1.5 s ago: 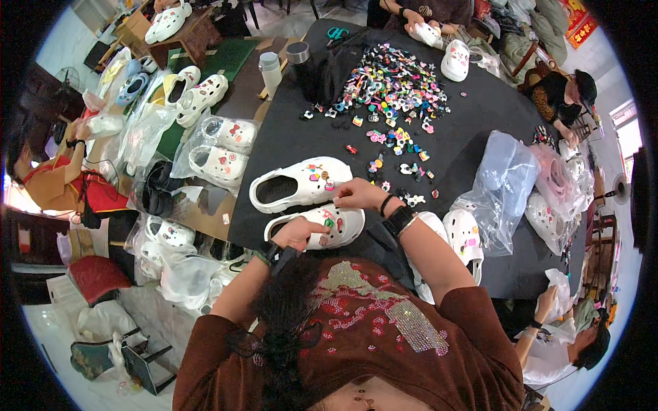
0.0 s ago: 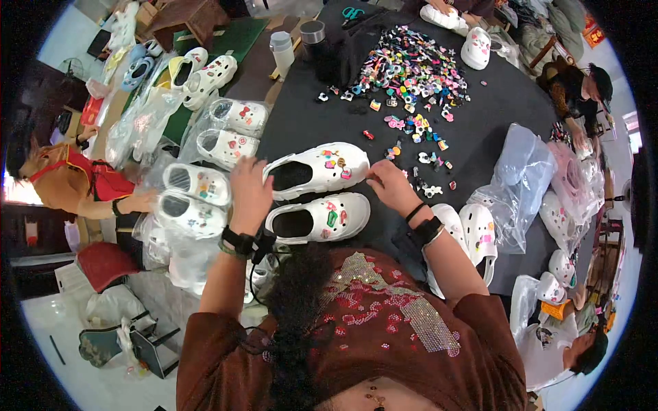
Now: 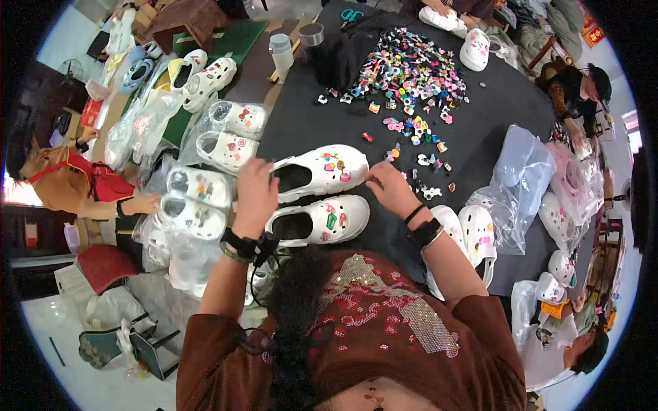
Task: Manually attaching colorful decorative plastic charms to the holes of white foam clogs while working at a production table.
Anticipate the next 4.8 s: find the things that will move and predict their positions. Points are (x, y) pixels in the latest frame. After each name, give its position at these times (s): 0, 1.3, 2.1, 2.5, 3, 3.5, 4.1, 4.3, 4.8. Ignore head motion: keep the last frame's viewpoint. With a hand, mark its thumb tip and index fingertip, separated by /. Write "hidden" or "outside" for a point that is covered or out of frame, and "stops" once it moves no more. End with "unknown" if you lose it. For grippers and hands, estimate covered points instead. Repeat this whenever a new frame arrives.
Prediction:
left hand: (275, 179)/(271, 165) (329, 180)/(338, 174) (328, 164)/(338, 163) (324, 168)/(332, 165) (324, 174)/(330, 171) (324, 172)/(331, 169) (328, 172)/(338, 169) (329, 175)/(339, 169) (330, 177)/(340, 173)
right hand: (369, 185)/(369, 179) (337, 174)/(346, 158) (400, 158)/(400, 155) (421, 160)/(423, 157) (390, 135)/(395, 125) (389, 131)/(392, 128) (349, 164)/(351, 161) (342, 170)/(347, 167) (345, 171)/(344, 154)

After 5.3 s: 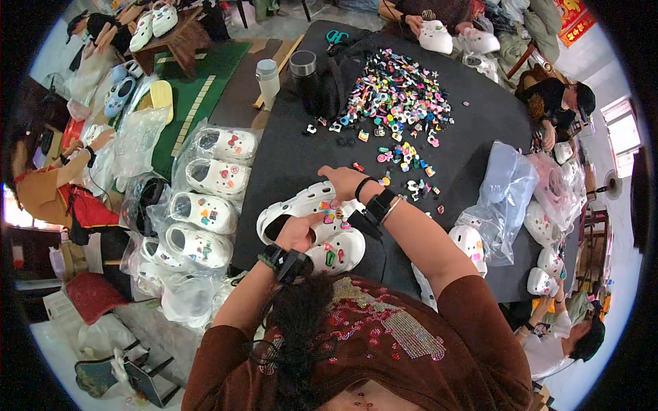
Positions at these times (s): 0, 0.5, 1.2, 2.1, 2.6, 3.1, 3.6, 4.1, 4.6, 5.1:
white clog with pink and brown charms: (306, 210) (306, 209) (299, 211) (293, 207) (279, 196) (169, 150) (153, 110) (171, 114) stops
white clog with green and red charms: (331, 253) (331, 253) (331, 253) (314, 252) (305, 236) (201, 152) (173, 108) (204, 80) stops
stuffed white clog with blue and purple charms: (424, 283) (424, 283) (424, 283) (424, 283) (434, 269) (442, 266) (441, 265) (437, 267) (425, 256) (328, 210)
white clog with pink and orange charms: (469, 252) (469, 252) (469, 252) (469, 252) (467, 255) (473, 250) (471, 254) (467, 254) (462, 244) (382, 206)
left hand: (325, 212)/(334, 207) (312, 197)/(319, 190) (256, 215)/(264, 207) (275, 251)/(263, 227) (266, 238)/(260, 232) (181, 176)/(172, 180) (173, 126)/(168, 128) (244, 189)/(243, 185) (298, 229)/(299, 215) (321, 230)/(300, 187)
right hand: (335, 207)/(322, 174) (333, 196)/(331, 189) (382, 223)/(383, 217) (411, 265)/(411, 260) (453, 299)/(463, 283) (462, 296)/(470, 280) (455, 297)/(468, 280) (459, 288)/(462, 277) (460, 276)/(465, 273) (360, 245)/(365, 232)

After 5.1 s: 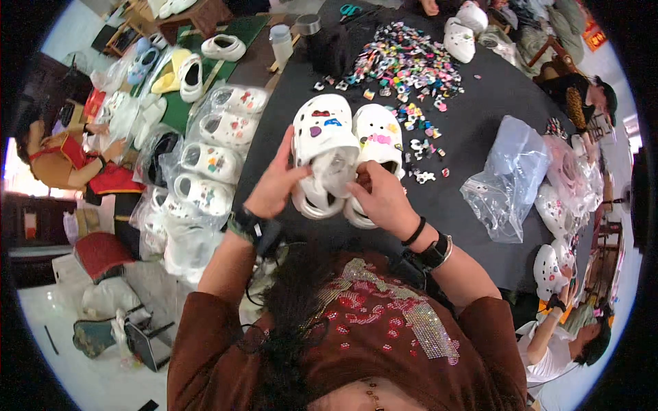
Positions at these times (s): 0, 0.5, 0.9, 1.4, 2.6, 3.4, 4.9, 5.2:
stuffed white clog with blue and purple charms: (322, 154) (301, 168) (301, 161) (303, 166) (299, 154) stops
white clog with pink and orange charms: (376, 154) (341, 190) (341, 188) (341, 189) (312, 197) (316, 200) (321, 194) (321, 194)
left hand: (311, 170)/(297, 132) (263, 176)/(260, 163) (306, 201)/(290, 180) (290, 213)/(286, 194) (272, 192)/(270, 178) (313, 190)/(322, 196) (312, 184)/(325, 187) (313, 184)/(324, 188)
right hand: (350, 187)/(357, 176) (358, 214)/(354, 204) (374, 188)/(372, 172) (360, 193)/(358, 171) (370, 227)/(369, 209) (375, 207)/(376, 196) (406, 152)/(414, 143) (405, 155)/(410, 146)

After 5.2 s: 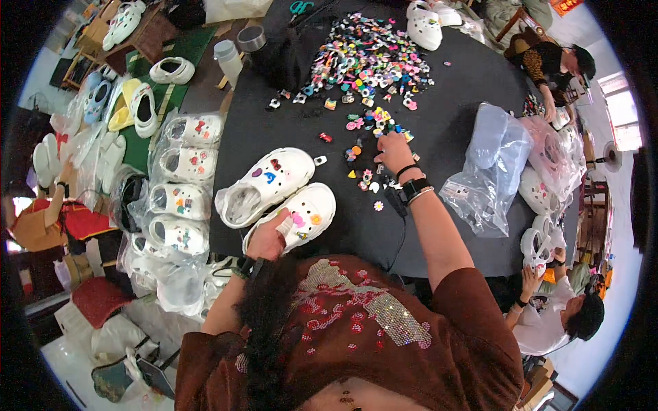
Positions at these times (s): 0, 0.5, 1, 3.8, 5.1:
left hand: (286, 210)/(298, 210) (287, 210)/(299, 207) (286, 210)/(300, 209) (274, 212)/(287, 213) (260, 218)/(253, 206)
right hand: (379, 159)/(382, 150) (381, 157)/(382, 153) (389, 169)/(391, 165) (313, 196)/(313, 181) (365, 195)/(367, 180)

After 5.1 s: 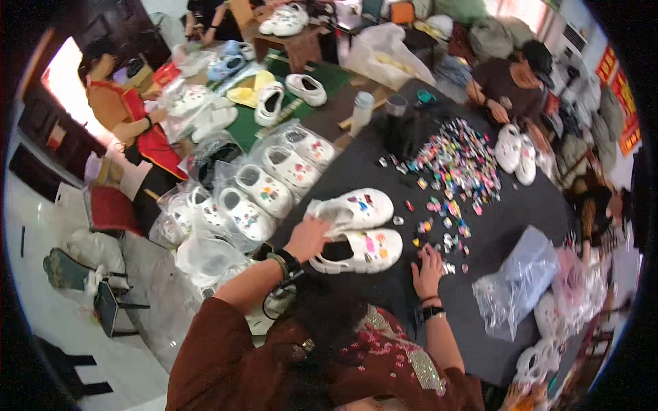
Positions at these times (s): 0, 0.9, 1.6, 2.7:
stuffed white clog with blue and purple charms: (350, 211) (261, 108) (279, 73) (314, 93)
white clog with pink and orange charms: (357, 252) (285, 129) (299, 90) (305, 112)
left hand: (328, 240)/(328, 227) (261, 128)/(256, 124) (277, 91)/(271, 87) (288, 148)/(288, 145)
right hand: (414, 265)/(421, 253) (416, 269)/(421, 257) (419, 278)/(424, 266) (408, 267)/(415, 256)

